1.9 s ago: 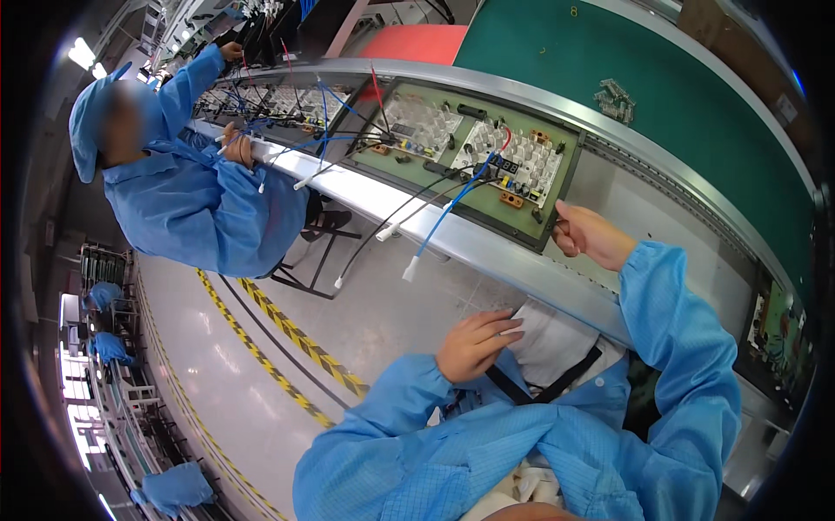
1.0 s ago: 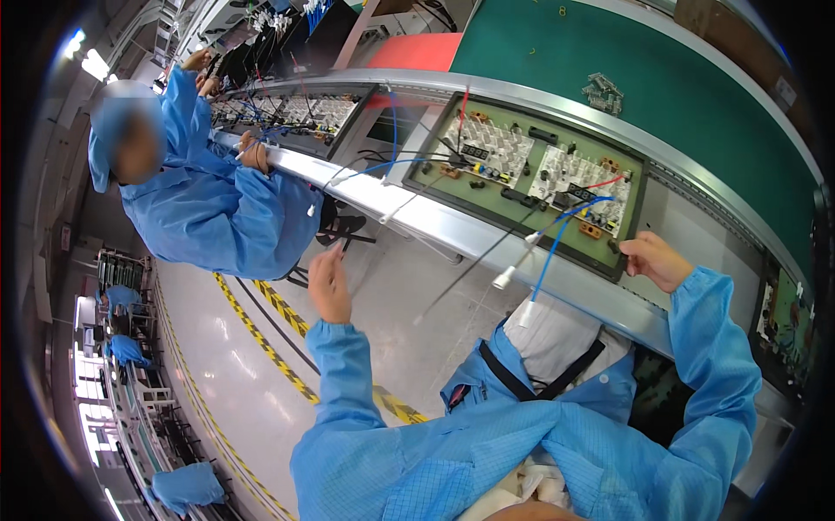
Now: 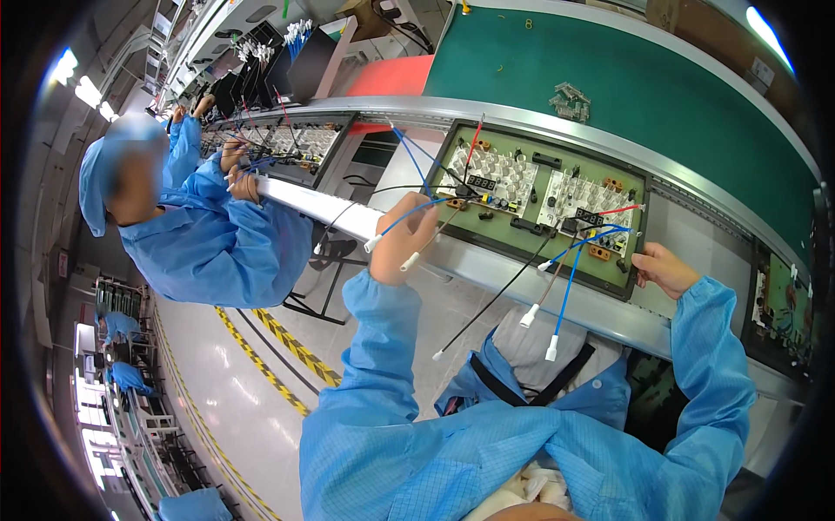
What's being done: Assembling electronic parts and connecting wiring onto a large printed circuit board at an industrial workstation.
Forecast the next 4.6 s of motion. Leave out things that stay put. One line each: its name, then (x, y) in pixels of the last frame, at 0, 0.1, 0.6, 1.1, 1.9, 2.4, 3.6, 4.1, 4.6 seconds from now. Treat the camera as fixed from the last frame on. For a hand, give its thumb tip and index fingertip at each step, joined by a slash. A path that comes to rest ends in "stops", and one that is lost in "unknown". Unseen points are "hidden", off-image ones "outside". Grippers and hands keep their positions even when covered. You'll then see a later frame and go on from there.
branched blue wire with terminals: (424, 185) (421, 188) (426, 186) (434, 193) (435, 211) stops
left hand: (437, 210)/(433, 213) (423, 205)/(416, 206) (433, 206)/(428, 204) (464, 219)/(465, 213) (470, 233)/(464, 223) (262, 181)/(260, 164) (395, 182)/(403, 177) (357, 185)/(376, 165) (301, 218)/(311, 209)
right hand: (631, 258)/(627, 261) (631, 255)/(628, 258) (637, 255)/(632, 269) (642, 235)/(638, 269) (645, 232)/(645, 261) (647, 208)/(638, 210) (616, 204)/(610, 194) (551, 205)/(547, 199) (585, 207)/(578, 199)

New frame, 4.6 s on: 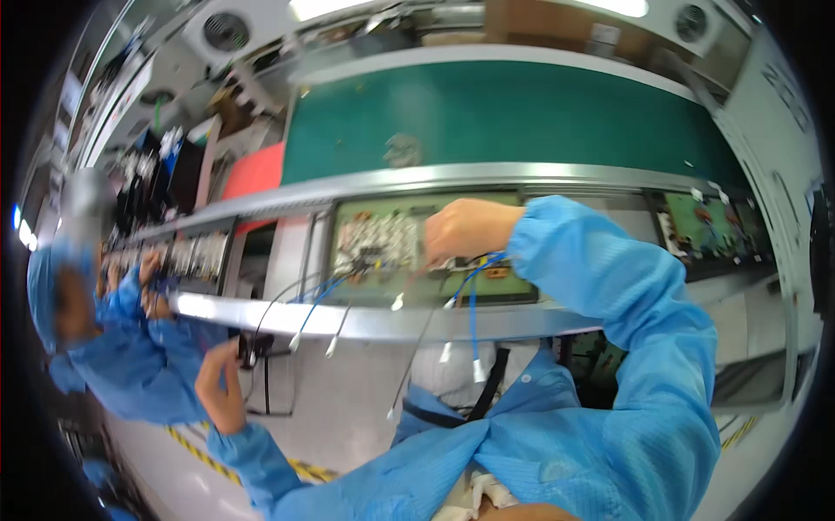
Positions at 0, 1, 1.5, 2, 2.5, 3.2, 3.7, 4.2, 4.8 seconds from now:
green cover plate with orange clamps: hidden (595, 273) hidden hidden hidden (659, 394) (621, 403) (621, 403) (618, 202)
bunch of colored wires with white connectors: (470, 276) (588, 281) stops
left hand: (228, 360)/(234, 351) (620, 386)/(621, 382) (678, 297)/(676, 266) (681, 301)/(672, 278) (682, 303)/(690, 272) (644, 405)/(660, 371) (586, 420)/(586, 406) (581, 428)/(587, 414) (559, 242)/(546, 190)
right hand: (447, 263)/(438, 260) (612, 297)/(604, 293) (613, 347)/(611, 345) (610, 340)/(609, 339) (656, 330)/(655, 329) (662, 386)/(665, 385) (645, 381)/(651, 361) (660, 385)/(660, 369) (747, 245)/(754, 200)

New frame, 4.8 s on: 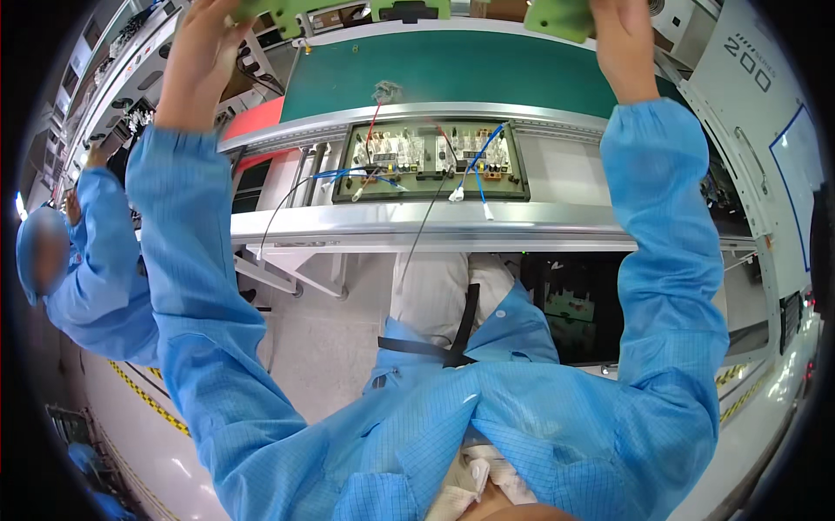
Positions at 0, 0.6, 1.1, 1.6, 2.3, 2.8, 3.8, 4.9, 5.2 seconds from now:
green cover plate with orange clamps: (411, 8) (446, 98) (440, 109) (432, 95) (437, 107) (432, 111) (441, 118) (446, 123) (447, 121)
left hand: outside (380, 81)/(381, 89) (373, 92)/(377, 103) (368, 91)/(372, 98) (370, 88)/(374, 95) (363, 90)/(366, 99) (375, 95)/(375, 104) (383, 107)/(380, 110) (383, 106)/(381, 110)
right hand: outside (523, 60)/(515, 62) (513, 73)/(505, 77) (500, 59)/(495, 60) (511, 79)/(509, 79) (505, 82)/(503, 81) (514, 96)/(510, 98) (518, 101)/(514, 101) (518, 103)/(514, 103)

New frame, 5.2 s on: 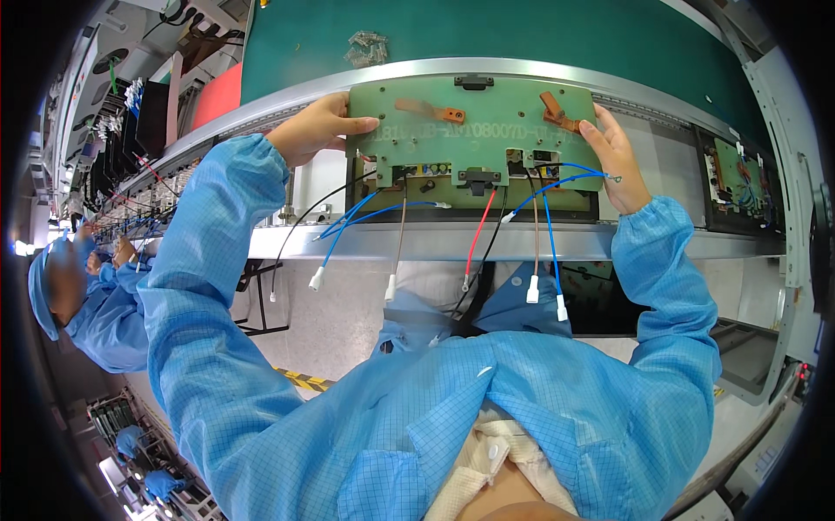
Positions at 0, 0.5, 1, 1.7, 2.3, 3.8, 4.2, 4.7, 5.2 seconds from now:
green cover plate with orange clamps: (475, 129) (478, 133) (483, 132) (486, 133) (479, 152) (492, 174) (490, 151) (489, 138) (516, 104)
left hand: (377, 121)/(376, 112) (384, 123)/(381, 116) (387, 122)/(385, 115) (389, 115)/(381, 76) (395, 111)/(402, 61) (399, 89)/(416, 58) (419, 93)/(439, 67) (410, 105)/(431, 71) (417, 189)/(452, 173)
right hand: (584, 121)/(574, 104) (585, 123)/(582, 100) (578, 133)/(579, 97) (583, 125)/(573, 87) (572, 103)/(540, 62) (585, 70)/(573, 68) (554, 91)/(544, 71) (569, 94)/(548, 77) (577, 233)/(585, 175)

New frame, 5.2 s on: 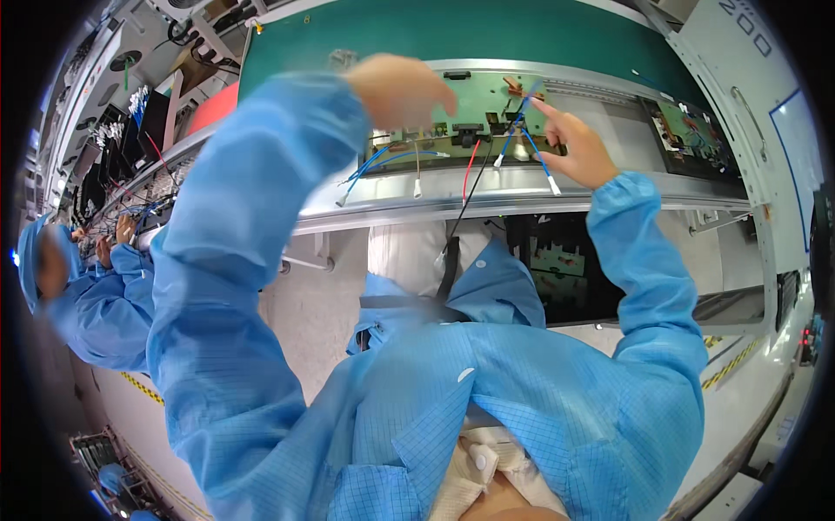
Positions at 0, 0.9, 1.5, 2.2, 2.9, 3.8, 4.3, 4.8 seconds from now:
bunch of colored wires with white connectors: (517, 128) (535, 119) (555, 110) (546, 95) (547, 92) (561, 89) (560, 86) (543, 60)
left hand: (414, 117)/(438, 108) (506, 111)/(488, 103) (542, 97)/(541, 93) (529, 81)/(530, 78) (531, 83)/(528, 83) (533, 46)/(539, 26) (570, 79)/(548, 81) (553, 57)/(538, 54)
right hand: (542, 153)/(535, 104) (530, 102)/(530, 100) (537, 107)/(538, 94) (535, 91)/(539, 84) (540, 94)/(539, 91) (552, 91)/(546, 102) (555, 99)/(557, 115) (544, 83)/(549, 94)

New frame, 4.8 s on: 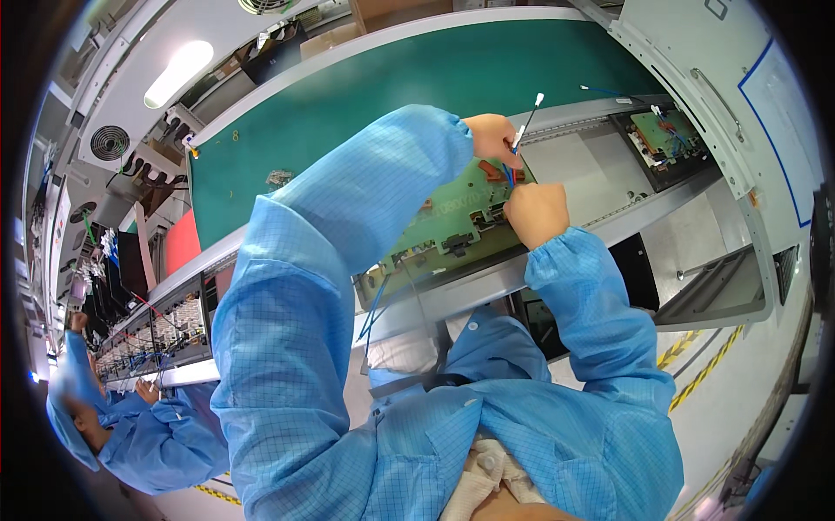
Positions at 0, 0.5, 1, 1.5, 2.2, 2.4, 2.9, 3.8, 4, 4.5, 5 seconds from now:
bunch of colored wires with white connectors: (511, 171) (532, 185) (527, 181) (531, 186) (536, 193) (538, 192) (548, 204) (551, 202) (545, 200) (544, 218) (528, 219)
left hand: (521, 167)/(505, 161) (532, 182)/(511, 171) (527, 179)/(505, 190) (532, 189)/(525, 186) (511, 123)/(535, 123) (510, 133)/(524, 137) (525, 148)/(534, 153) (530, 158)/(533, 159) (520, 158)/(536, 148) (393, 179)/(407, 150) (365, 305)/(368, 250)
right hand: (514, 200)/(520, 210) (542, 212)/(545, 215) (543, 215)/(542, 216) (535, 205)/(537, 210) (574, 238)/(567, 243) (584, 239)/(567, 247) (551, 251)/(545, 255) (549, 244)/(543, 246) (548, 237)/(540, 242) (552, 236)/(542, 247) (468, 297)/(474, 257)

